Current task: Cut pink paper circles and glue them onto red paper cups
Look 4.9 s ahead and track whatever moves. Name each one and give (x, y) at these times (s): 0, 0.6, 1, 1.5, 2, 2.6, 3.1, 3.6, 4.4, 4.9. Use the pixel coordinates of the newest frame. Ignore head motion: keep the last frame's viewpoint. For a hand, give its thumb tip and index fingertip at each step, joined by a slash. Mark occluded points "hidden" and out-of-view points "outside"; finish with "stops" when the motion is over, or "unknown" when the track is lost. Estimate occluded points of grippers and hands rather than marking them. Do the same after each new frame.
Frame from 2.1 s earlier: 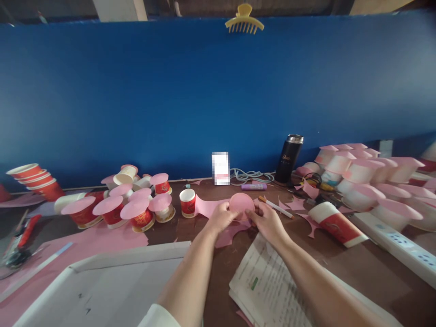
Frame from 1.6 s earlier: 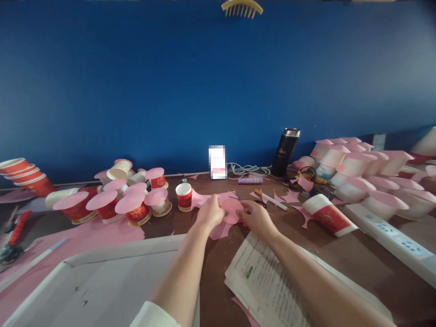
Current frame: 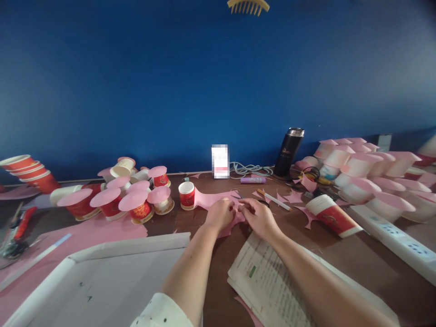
purple and white glue stick: (255, 180) (255, 180) (255, 180) (255, 180) (251, 180) (252, 181) (243, 176) (249, 181) (257, 189) (256, 190)
purple glue stick cap: (244, 180) (244, 180) (244, 180) (244, 180) (243, 180) (244, 180) (237, 193) (240, 195) (244, 197) (248, 202)
left hand: (234, 208)/(235, 213) (234, 209)/(233, 213) (234, 209)/(233, 212) (232, 209)/(232, 212) (234, 208)/(233, 208) (234, 207)/(233, 209) (240, 207)/(236, 208) (248, 209)/(237, 200) (246, 203)/(240, 196) (254, 205)/(242, 210)
right hand: (242, 205)/(239, 201) (271, 199)/(272, 195) (271, 196)/(269, 192) (263, 191)/(259, 187) (254, 180)/(250, 174) (257, 180)/(256, 175) (242, 186)/(238, 185) unknown

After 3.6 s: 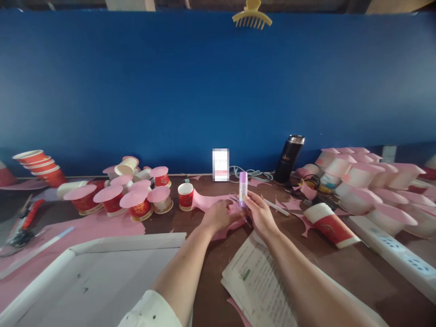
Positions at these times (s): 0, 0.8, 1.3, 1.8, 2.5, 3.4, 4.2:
purple and white glue stick: (246, 185) (254, 194) (252, 195) (253, 196) (253, 197) (248, 207) (249, 205)
purple glue stick cap: (236, 198) (240, 201) (244, 206) (250, 215) (218, 202) hidden hidden
left hand: (244, 213)/(234, 204) (243, 207)/(237, 200) (250, 210)/(238, 214) (255, 214)/(241, 217) (220, 202)/(209, 187) (226, 214)/(225, 216) (226, 215)/(225, 218)

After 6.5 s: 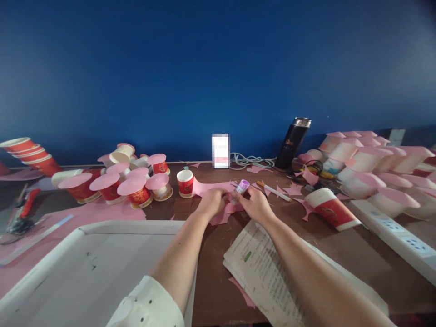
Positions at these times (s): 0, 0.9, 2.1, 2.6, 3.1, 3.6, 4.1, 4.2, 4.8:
pink paper circle: (232, 204) (230, 205) (230, 206) (228, 208) (241, 205) stops
purple and white glue stick: (240, 189) (236, 193) (238, 190) (235, 194) (254, 183) stops
purple glue stick cap: hidden hidden hidden hidden (219, 195) (222, 193) (230, 190) stops
left hand: (229, 196)/(230, 202) (228, 196)/(232, 199) (228, 196)/(230, 200) (227, 197)/(230, 202) (220, 178)/(221, 184) (222, 197)/(224, 193) (229, 195)/(232, 186) stops
right hand: (234, 193)/(238, 196) (231, 198)/(234, 200) (231, 196)/(237, 199) (230, 203)/(236, 206) (249, 180)/(250, 189) (246, 180)/(246, 188) (243, 182)/(242, 181) stops

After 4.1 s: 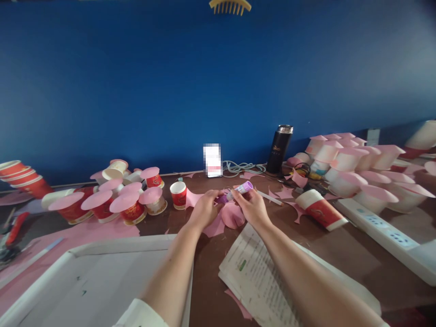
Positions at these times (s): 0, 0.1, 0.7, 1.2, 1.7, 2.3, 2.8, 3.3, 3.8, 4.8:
purple and white glue stick: (243, 189) (241, 189) (235, 192) (231, 191) (227, 192) (226, 188) (235, 186) (234, 189) (243, 188) (233, 192)
purple glue stick cap: (222, 199) (222, 199) (221, 200) (221, 199) (223, 199) (223, 197) (225, 195) (224, 197) (234, 186) (222, 188)
left hand: (222, 204)/(224, 194) (221, 204)/(225, 194) (223, 204)/(225, 194) (224, 203)/(227, 194) (227, 204)/(230, 196) (231, 202)/(231, 194) (230, 201)/(230, 192) (228, 202)/(227, 193) (228, 209)/(222, 207) (225, 212)/(223, 208)
right hand: (233, 190)/(234, 189) (233, 191)/(233, 188) (231, 192)/(232, 189) (231, 192)/(231, 189) (232, 193)/(231, 194) (233, 190)/(229, 186) (236, 189)/(233, 186) (235, 187)/(235, 190) (247, 188)/(244, 189) (233, 207)/(235, 200)

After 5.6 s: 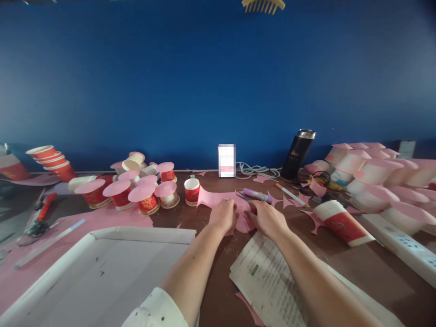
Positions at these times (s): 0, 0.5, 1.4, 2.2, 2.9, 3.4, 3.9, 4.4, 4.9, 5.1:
pink paper circle: (243, 218) (243, 218) (243, 219) (245, 192) stops
left hand: (237, 213)/(236, 209) (237, 213)/(237, 210) (238, 212)/(237, 210) (240, 195)/(234, 196) (240, 193)/(235, 197) (241, 193)/(237, 196) (242, 194)/(238, 195) (242, 195)/(238, 196) (245, 197)/(241, 194) (246, 196)/(240, 195)
right hand: (247, 209)/(247, 203) (248, 210)/(247, 204) (246, 209)/(249, 215) (255, 189)/(252, 197) (250, 194)/(248, 200) (248, 195)/(247, 199) stops

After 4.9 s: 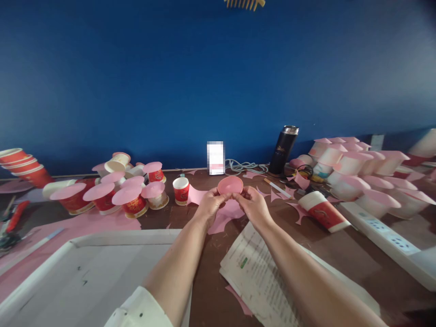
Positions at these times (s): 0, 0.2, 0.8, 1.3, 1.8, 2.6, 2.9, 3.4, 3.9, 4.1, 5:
pink paper circle: (230, 186) (231, 185) (238, 191) (235, 189) (229, 186) (225, 190) (228, 189) (227, 192) (233, 193) (231, 195) (217, 187)
left hand: (233, 193)/(230, 190) (234, 192)/(228, 191) (239, 198)/(233, 193) (236, 196)/(230, 190) (230, 192)/(224, 190) (228, 190)/(227, 190) (231, 192)/(229, 192) (216, 195)/(223, 190) (214, 181)/(218, 185) (222, 184)/(224, 189) (217, 187)/(213, 188)

